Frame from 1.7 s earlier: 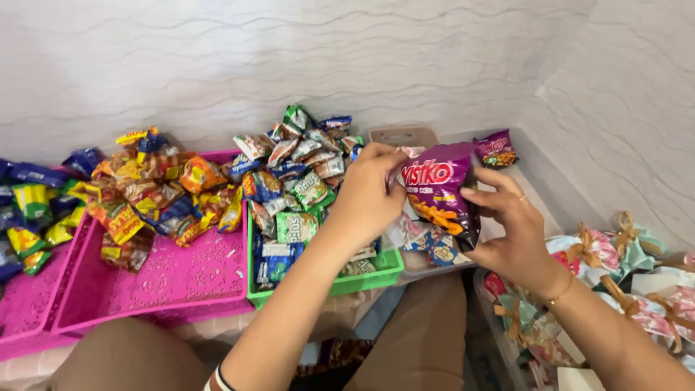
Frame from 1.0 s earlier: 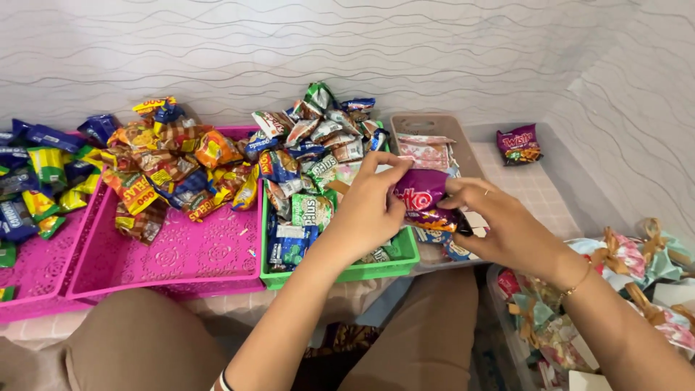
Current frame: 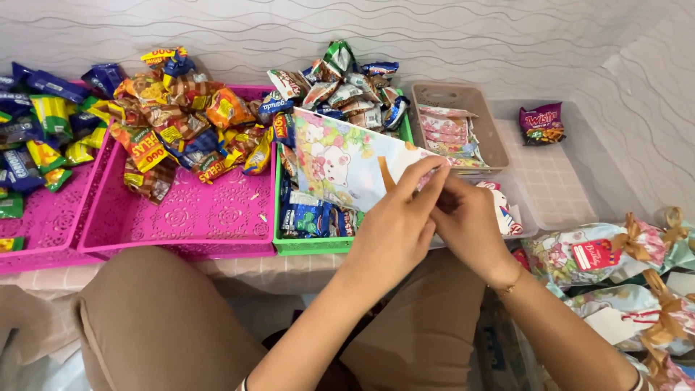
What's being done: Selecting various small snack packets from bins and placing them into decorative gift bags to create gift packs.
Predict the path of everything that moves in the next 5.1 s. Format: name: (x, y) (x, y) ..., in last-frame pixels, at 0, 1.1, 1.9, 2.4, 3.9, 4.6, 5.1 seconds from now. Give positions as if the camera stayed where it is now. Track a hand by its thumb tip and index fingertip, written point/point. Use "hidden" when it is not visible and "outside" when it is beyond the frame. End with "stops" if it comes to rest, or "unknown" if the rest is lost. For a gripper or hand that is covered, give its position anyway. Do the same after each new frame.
pastel gift bag with gold ribbon: (353, 163) (283, 130) (307, 162) (308, 185) (78, 142) (16, 148) (23, 153)
blue and white snack packet: (308, 216) (308, 216) (348, 102) (323, 170) (78, 158) (15, 166) (24, 169)
blue and yellow snack packet: (168, 62) (168, 62) (168, 62) (168, 62) (168, 62) (175, 82) (178, 95)
left hand: (422, 217)/(445, 165) (248, 149)/(252, 79) (285, 159)/(292, 100) (303, 178)/(319, 126) (35, 160)/outside outside outside
right hand: (416, 202)/(421, 193) (374, 143)/(356, 134) (346, 139)/(361, 99) (332, 186)/(299, 156) (219, 128)/(216, 84) (156, 123)/(146, 71) (192, 127)/(188, 115)

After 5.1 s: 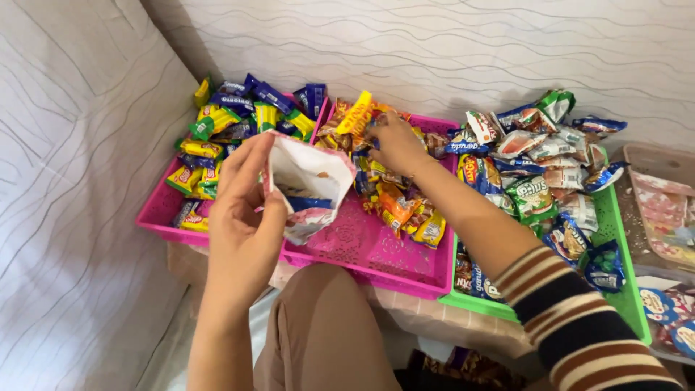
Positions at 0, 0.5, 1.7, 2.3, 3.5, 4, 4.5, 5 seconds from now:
pastel gift bag with gold ribbon: (307, 187) (368, 202) (353, 215) (337, 200) (112, 186) (152, 188) (358, 237) (587, 279)
blue and white snack packet: (308, 203) (367, 214) hidden hidden hidden hidden hidden hidden
blue and yellow snack packet: (364, 122) (442, 124) hidden hidden (62, 194) (91, 211) (336, 267) hidden
yellow and green snack packet: hidden hidden hidden hidden (264, 162) (272, 167) (415, 191) hidden
left hand: (274, 199)/(266, 133) (342, 210)/(345, 154) (370, 248)/(370, 179) (322, 217)/(320, 149) (87, 205)/(43, 135) (121, 219)/(93, 140) (324, 254)/(331, 172) (600, 330)/(649, 253)
right hand: (371, 154)/(369, 142) (453, 129)/(447, 88) (392, 246)/(378, 253) (377, 214)/(342, 225) (280, 180)/(278, 172) (273, 182)/(269, 169) (442, 222)/(429, 171) (619, 350)/(586, 319)

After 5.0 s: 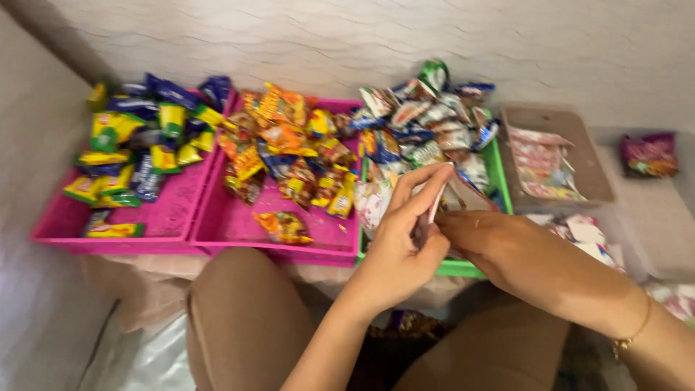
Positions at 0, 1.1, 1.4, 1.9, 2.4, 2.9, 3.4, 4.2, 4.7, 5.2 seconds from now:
pastel gift bag with gold ribbon: (429, 204) (476, 215) (475, 217) (468, 211) (485, 206) (463, 200) (440, 207) (430, 235) (433, 239) (424, 241)
yellow and green snack packet: hidden hidden hidden hidden hidden (460, 201) (447, 202) (438, 229) (434, 237) (430, 244)
left hand: (437, 241)/(457, 171) (451, 215)/(453, 207) (453, 206)/(460, 215) (447, 213)/(442, 214) (456, 215)/(457, 205) (441, 241)/(431, 252) (440, 224)/(456, 234) (440, 245)/(444, 269) (442, 255)/(451, 283) (425, 257)/(446, 289)
right hand: (461, 256)/(439, 239) (494, 256)/(478, 214) (470, 251)/(470, 233) (506, 203)/(508, 199) (509, 219)/(517, 224) (464, 245)/(448, 259) (448, 282)/(441, 309) (465, 263)/(460, 227) (463, 266)/(450, 245) (457, 274)/(453, 255)

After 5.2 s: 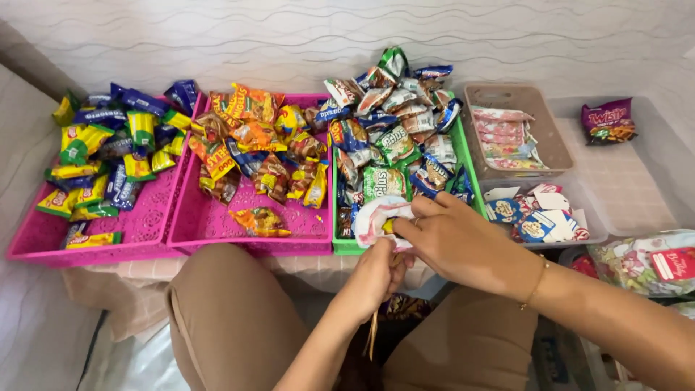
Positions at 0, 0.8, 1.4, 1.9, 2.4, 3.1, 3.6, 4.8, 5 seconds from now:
pastel gift bag with gold ribbon: (382, 224) (383, 216) (380, 190) (377, 199) (367, 198) (370, 191) (374, 192) (380, 209) (377, 208)
yellow and green snack packet: (388, 226) (395, 214) (384, 188) hidden hidden hidden hidden hidden hidden
blue gift tag: hidden hidden hidden hidden hidden (527, 204) (523, 200) (400, 239) (397, 239)
left hand: (386, 239)/(408, 267) (399, 243)/(410, 251) (391, 206)/(422, 205) (379, 200)/(382, 205) (371, 205)/(378, 207) (376, 194)/(388, 194) (381, 197)/(404, 189) (393, 212)/(406, 225) (390, 214)/(402, 226)
right hand: (412, 250)/(407, 232) (420, 219)/(400, 198) (390, 235)/(388, 244) (389, 262)/(392, 284) (513, 212)/(510, 207) (527, 186)/(528, 186) (523, 193)/(528, 189) (407, 222)/(422, 210) (409, 223)/(423, 206)

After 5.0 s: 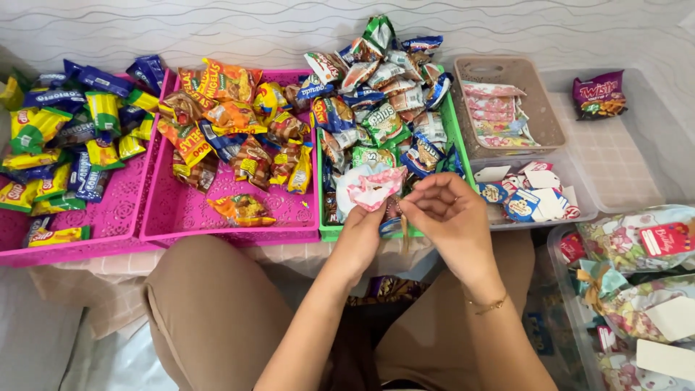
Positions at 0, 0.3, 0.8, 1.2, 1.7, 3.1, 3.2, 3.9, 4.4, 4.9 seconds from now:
blue gift tag: (391, 223) (384, 233) (392, 241) (376, 227) (388, 224) (386, 219) (387, 220) (389, 223) stops
left hand: (383, 196)/(395, 208) (372, 198)/(386, 212) (393, 199)/(391, 215) (369, 209)/(372, 223) (370, 209)/(381, 218) (378, 198)/(388, 193) (379, 198)/(387, 194) (384, 199)/(371, 193) (384, 196)/(379, 168) (382, 201)/(379, 200)
right hand: (404, 206)/(419, 187) (427, 195)/(429, 180) (430, 188)/(415, 203) (430, 183)/(413, 196) (408, 204)/(391, 202) (402, 193)/(412, 186) (403, 195)/(416, 187) (394, 180)/(400, 170) (389, 194)/(389, 184) (394, 188)/(390, 181)

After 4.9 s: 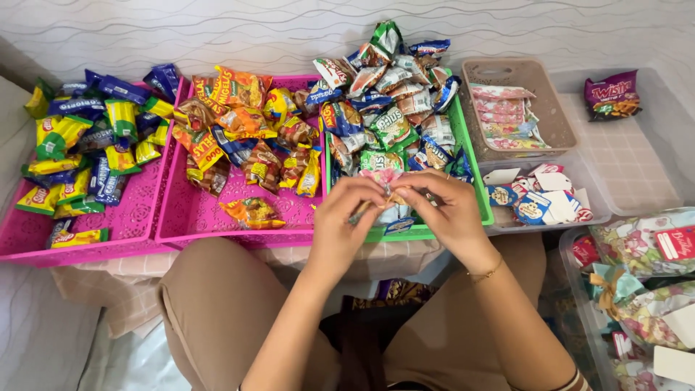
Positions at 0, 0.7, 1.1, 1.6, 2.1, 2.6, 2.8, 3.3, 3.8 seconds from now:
pastel gift bag with gold ribbon: (388, 193) (389, 187) (388, 184) (381, 184) (384, 183) (390, 192) (384, 194) (404, 206) (567, 242)
left hand: (388, 205)/(385, 204) (387, 199)/(382, 201) (389, 192)/(381, 194) (394, 194)/(381, 195) (386, 191)/(375, 195) (362, 198)/(351, 202) (352, 199)/(342, 205) (395, 200)/(397, 193) (418, 221)/(426, 191)
right hand: (400, 192)/(396, 186) (399, 209)/(397, 203) (390, 195)/(396, 188) (401, 192)/(404, 188) (393, 199)/(396, 189) (427, 182)/(427, 185) (423, 184)/(423, 185) (406, 249)/(435, 168) (542, 281)/(577, 242)

